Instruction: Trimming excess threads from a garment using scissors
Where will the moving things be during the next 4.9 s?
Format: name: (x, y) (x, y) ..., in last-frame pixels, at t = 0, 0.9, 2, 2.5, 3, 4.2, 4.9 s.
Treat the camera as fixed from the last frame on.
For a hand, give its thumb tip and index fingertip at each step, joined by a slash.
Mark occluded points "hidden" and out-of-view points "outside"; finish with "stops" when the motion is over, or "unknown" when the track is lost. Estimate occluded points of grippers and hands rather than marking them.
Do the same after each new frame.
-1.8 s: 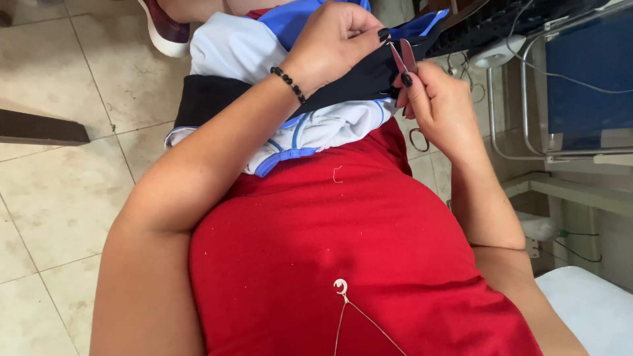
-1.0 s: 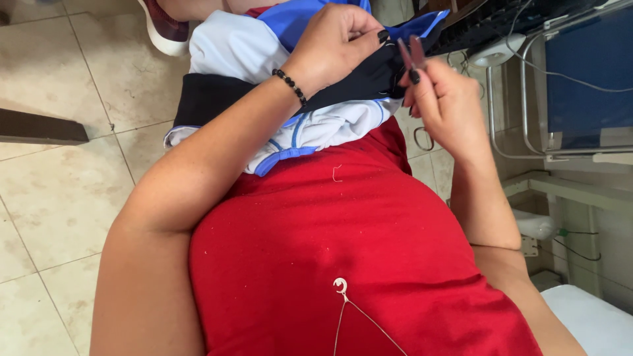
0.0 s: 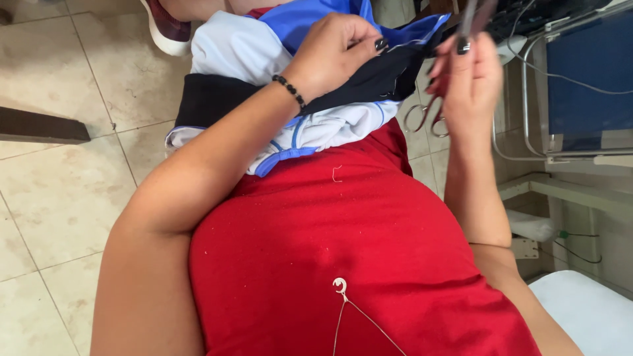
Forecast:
metal scissors: (457, 54) (398, 81) (401, 80) (443, 72) (420, 68) (412, 42) (436, 62)
left hand: (376, 45)/(378, 52) (367, 63)/(374, 55) (368, 63)/(376, 55) (346, 68)/(341, 60) (348, 63)/(343, 60) (387, 24)/(379, 27) (355, 58)/(353, 54)
right hand: (463, 42)/(443, 51) (398, 82)/(390, 96) (402, 78)/(392, 93) (451, 64)/(429, 77) (379, 71)/(399, 37) (365, 36)/(378, 30) (409, 47)/(433, 70)

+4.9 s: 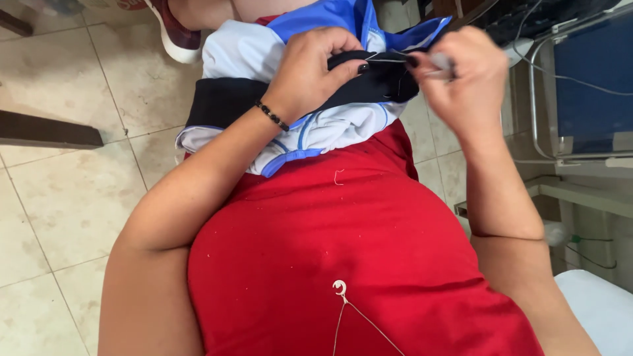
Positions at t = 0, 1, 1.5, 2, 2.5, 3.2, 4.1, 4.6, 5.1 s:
metal scissors: (441, 65) (604, 67) (542, 76) (485, 85) (433, 93) (514, 92) (493, 36) (444, 60) (440, 59)
blue, white and black garment: (309, 89) (312, 90) (314, 90) (308, 87) (320, 92) (312, 86) (325, 85) (319, 93) (319, 90)
long white thread: (390, 60) (477, 60) (492, 72) hidden hidden hidden hidden hidden hidden
left hand: (361, 63)/(359, 59) (394, 73)/(384, 72) (406, 88)/(391, 87) (375, 82)/(374, 83) (380, 67)/(380, 68) (358, 70)/(356, 70) (354, 129)/(342, 113) (373, 79)/(360, 67) (372, 54)/(371, 68)
right hand: (414, 51)/(438, 73) (589, 19)/(610, 81) (597, 34)/(594, 81) (612, 84)/(613, 82) (401, 78)/(401, 77) (499, 74)/(503, 74) (469, 23)/(473, 32) (404, 67)/(409, 60) unknown

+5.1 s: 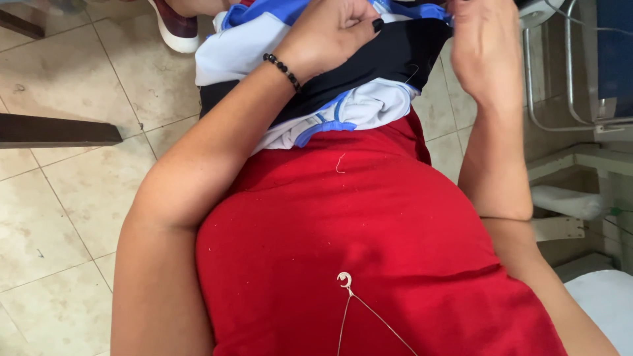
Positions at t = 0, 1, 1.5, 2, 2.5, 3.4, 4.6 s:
metal scissors: (450, 23) (440, 22) (413, 56) (405, 52) (407, 40) (387, 63) (513, 22)
left hand: (373, 25)/(372, 41) (381, 33)/(390, 37) (358, 42)/(377, 41) (364, 40)/(378, 41) (355, 43)/(372, 39) (339, 49)/(346, 51) (336, 57)/(342, 58)

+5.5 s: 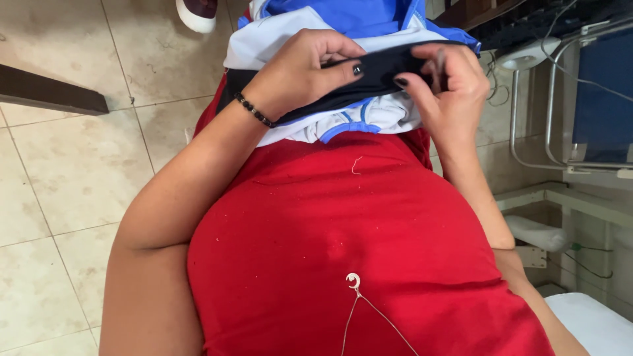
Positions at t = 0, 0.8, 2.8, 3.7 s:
metal scissors: (435, 71) (434, 59) (604, 78) (606, 16)
blue, white and black garment: (338, 69) (342, 69) (372, 68) (393, 72)
left hand: (361, 68)/(367, 64) (359, 73)/(357, 72) (358, 74)/(345, 71) (313, 143)/(287, 150)
right hand: (401, 70)/(416, 53) (410, 51)/(416, 55) (601, 51)/(593, 58) outside/(591, 3)

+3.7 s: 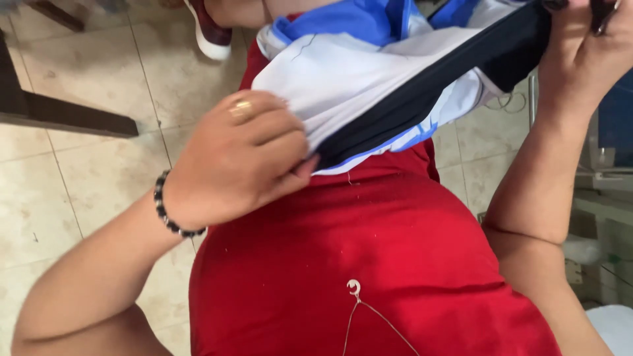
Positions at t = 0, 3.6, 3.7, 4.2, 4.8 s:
metal scissors: (601, 18) (432, 65) (424, 68) (423, 57) (409, 67)
blue, white and black garment: (391, 81) (353, 88) (353, 88) (350, 89) (345, 87)
left hand: (314, 148)/(290, 155) (398, 47)/(410, 35) (394, 50)/(408, 44) (388, 54)/(406, 41) (358, 55)/(376, 46)
right hand: outside/(586, 7) (440, 58)/(438, 58) (425, 61)/(426, 64) (429, 52)/(428, 55) (415, 62)/(413, 62)

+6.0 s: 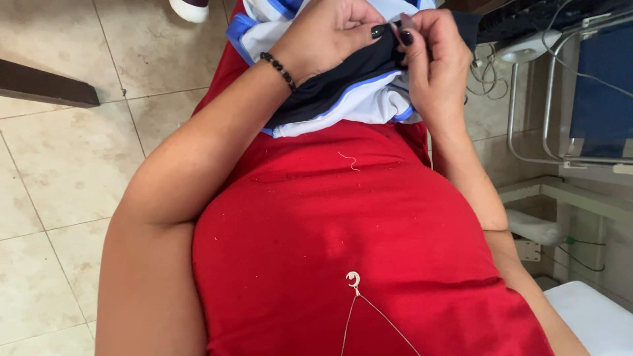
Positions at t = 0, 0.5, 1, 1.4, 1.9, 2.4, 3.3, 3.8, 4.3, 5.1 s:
metal scissors: (408, 35) (510, 36) (401, 51) (387, 53) (384, 53) (404, 33) (369, 62) (364, 66) (365, 63) (391, 70)
blue, white and black garment: (346, 61) (347, 59) (343, 62) (337, 61) (337, 60) (340, 59) (332, 61) (333, 61) (333, 61) (338, 61)
left hand: (384, 33)/(391, 33) (376, 43)/(376, 43) (348, 60)/(344, 47) (354, 33)/(356, 43) (356, 33)/(358, 43) (357, 43)/(359, 50) (327, 53)/(333, 59) (330, 57)/(335, 63) (335, 59)/(340, 65) (335, 63)/(338, 71)
right hand: (412, 27)/(410, 32) outside (408, 46)/(406, 43) (385, 49)/(387, 46) (381, 51)/(384, 48) (408, 28)/(405, 28) (365, 62)/(367, 60) (362, 67)/(364, 63) (362, 61)/(364, 64) (380, 54)/(382, 44)

